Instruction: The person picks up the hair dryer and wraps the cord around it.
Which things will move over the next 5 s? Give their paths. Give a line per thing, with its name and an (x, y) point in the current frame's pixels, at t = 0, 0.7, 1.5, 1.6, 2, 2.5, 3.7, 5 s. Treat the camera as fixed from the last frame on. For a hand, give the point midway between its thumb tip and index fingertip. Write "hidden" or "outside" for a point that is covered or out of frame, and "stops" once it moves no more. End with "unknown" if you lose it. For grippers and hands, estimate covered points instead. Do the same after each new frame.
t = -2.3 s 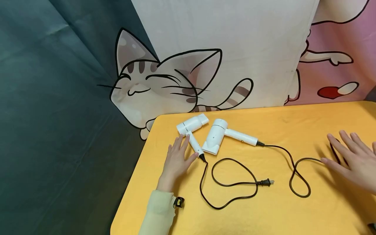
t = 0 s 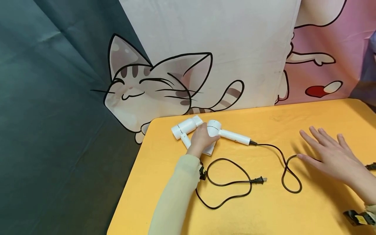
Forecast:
white hair dryer with black cord: (217, 132) (217, 132) (220, 124) (221, 124) (223, 125) (225, 125) (233, 125) (233, 133)
left hand: (213, 130) (212, 130) (215, 121) (216, 121) (218, 122) (220, 123) (221, 121) (229, 130)
right hand: (300, 142) (292, 142) (264, 128) (262, 127) (258, 129) (254, 133) (268, 126) (268, 130)

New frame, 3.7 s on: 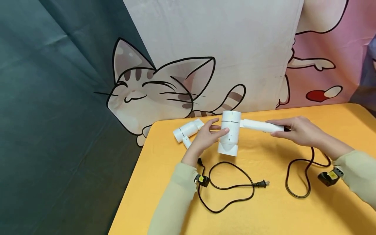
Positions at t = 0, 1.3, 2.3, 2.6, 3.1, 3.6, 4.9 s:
white hair dryer with black cord: (236, 128) (235, 135) (225, 128) (225, 128) (228, 127) (229, 127) (231, 131)
left hand: (224, 123) (231, 133) (221, 128) (222, 127) (224, 126) (225, 127) (227, 130)
right hand: (271, 129) (270, 133) (287, 129) (290, 135) (277, 147) (281, 144) (274, 120)

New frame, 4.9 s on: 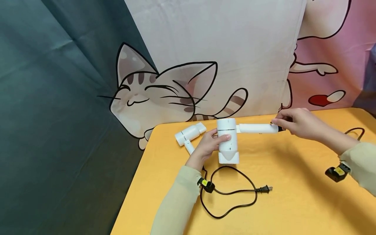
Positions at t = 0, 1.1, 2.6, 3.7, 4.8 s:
white hair dryer with black cord: (233, 134) (232, 133) (232, 144) (227, 137) (226, 135)
left hand: (229, 134) (228, 133) (228, 143) (223, 137) (222, 135)
right hand: (276, 124) (274, 141) (290, 137) (274, 132) (266, 145)

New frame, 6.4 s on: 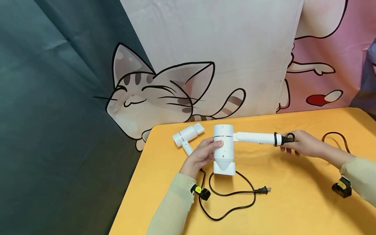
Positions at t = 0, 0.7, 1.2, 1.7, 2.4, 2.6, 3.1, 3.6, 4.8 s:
white hair dryer with black cord: (229, 142) (231, 146) (231, 143) (230, 137) (230, 135) (230, 136) (230, 135) (230, 138) (234, 147)
right hand: (280, 146) (279, 136) (274, 134) (272, 136) (271, 147) (270, 149) (272, 150) (273, 144) (277, 136)

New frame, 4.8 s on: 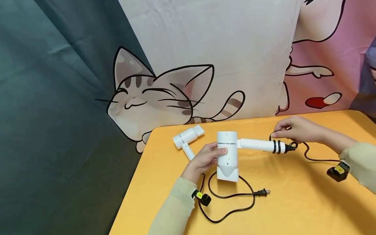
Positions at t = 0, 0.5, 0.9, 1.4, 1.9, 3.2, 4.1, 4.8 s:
right hand: (276, 138) (275, 137) (274, 137) (274, 142) (274, 153) (267, 163) (276, 155) (281, 144)

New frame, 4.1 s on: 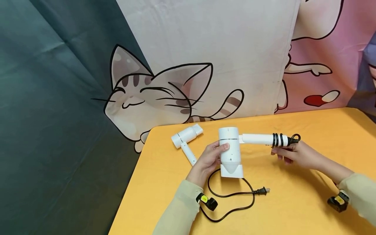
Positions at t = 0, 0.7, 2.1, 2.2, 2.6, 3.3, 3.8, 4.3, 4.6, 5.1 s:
white hair dryer with black cord: (235, 145) (237, 150) (233, 138) (233, 137) (233, 137) (233, 139) (234, 142) (237, 149) stops
left hand: (231, 144) (233, 148) (228, 137) (228, 137) (228, 136) (228, 139) (229, 142) (233, 148) stops
right hand: (276, 154) (280, 142) (269, 144) (268, 145) (267, 145) (266, 144) (276, 141) (273, 141) (273, 140) (275, 135)

